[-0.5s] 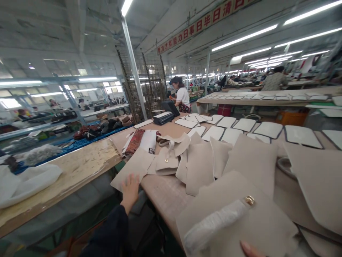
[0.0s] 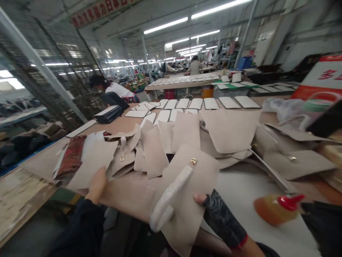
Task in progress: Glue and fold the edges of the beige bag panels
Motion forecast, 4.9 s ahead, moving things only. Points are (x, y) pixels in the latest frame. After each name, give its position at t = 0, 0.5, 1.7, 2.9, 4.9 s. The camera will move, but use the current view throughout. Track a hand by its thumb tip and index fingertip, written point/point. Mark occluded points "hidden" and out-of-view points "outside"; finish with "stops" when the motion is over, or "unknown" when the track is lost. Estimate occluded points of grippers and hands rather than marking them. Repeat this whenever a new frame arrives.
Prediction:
glue bottle with red nozzle: (275, 210) (275, 210) (323, 239) (283, 211) outside
beige bag panel with handle: hidden (208, 210) (204, 190) stops
beige bag panel with handle: (88, 180) (99, 165) stops

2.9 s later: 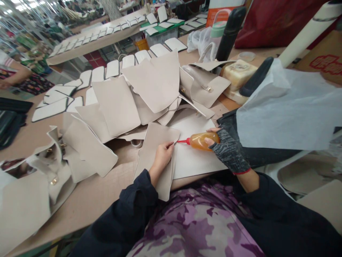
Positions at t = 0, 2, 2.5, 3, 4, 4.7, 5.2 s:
glue bottle with red nozzle: (203, 141) (204, 177) (220, 132) (203, 135) (197, 139) stops
beige bag panel with handle: (157, 158) (156, 157) (156, 158) (157, 160) (144, 178) (117, 184) (102, 180)
left hand: (173, 146)/(175, 143) (174, 147)/(175, 143) (173, 160)/(178, 154) (169, 165)/(175, 159) (132, 188)/(119, 174) (104, 194)/(82, 183) (88, 189)/(72, 179)
right hand: (207, 138)/(209, 131) (211, 169)/(207, 163) (225, 140)/(211, 134) (199, 143)/(203, 135) (154, 158)/(150, 150) (131, 173)/(129, 161) (127, 183)/(121, 170)

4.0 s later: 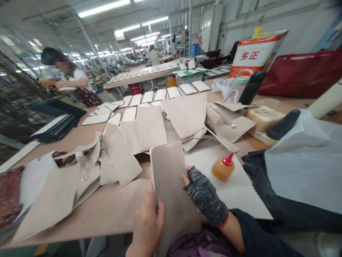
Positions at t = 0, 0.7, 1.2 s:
beige bag panel with handle: (172, 193) (146, 191) (134, 184)
left hand: (159, 200)/(155, 181) (135, 197)/(125, 180) (122, 188)/(112, 176)
right hand: (183, 176)/(179, 168) (159, 185)/(158, 174) (153, 194)/(150, 180)

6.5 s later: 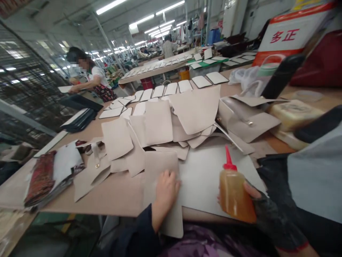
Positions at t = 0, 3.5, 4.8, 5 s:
glue bottle with red nozzle: hidden (246, 186) (231, 167) (231, 170)
beige bag panel with handle: (162, 191) (177, 181) stops
left hand: (178, 181)/(175, 180) (195, 177)/(195, 174) (194, 174)/(196, 166) (194, 174)/(196, 167)

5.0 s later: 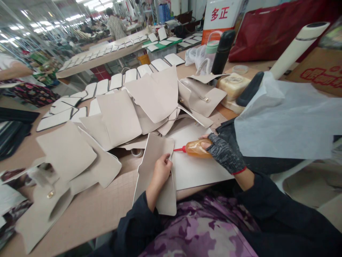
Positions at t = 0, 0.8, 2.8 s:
glue bottle with red nozzle: (198, 148) (203, 170) (207, 140)
left hand: (170, 162)/(171, 155) (170, 162)/(171, 154) (168, 174)/(175, 167)
right hand: (204, 142)/(201, 138) (209, 161)/(204, 158) (204, 146)/(209, 132)

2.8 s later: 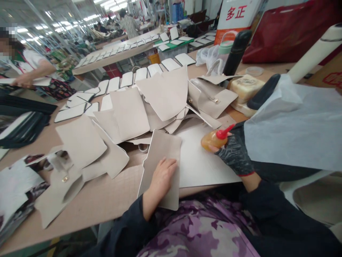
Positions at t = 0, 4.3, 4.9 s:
beige bag panel with handle: (162, 168) (42, 180) (42, 180)
beige bag panel with handle: (63, 178) (142, 184) (156, 181)
left hand: (173, 170)/(179, 165) (151, 214)/(155, 216) (173, 173)/(164, 173)
right hand: (211, 146)/(216, 133) (160, 173)/(155, 176) (173, 171)/(172, 174)

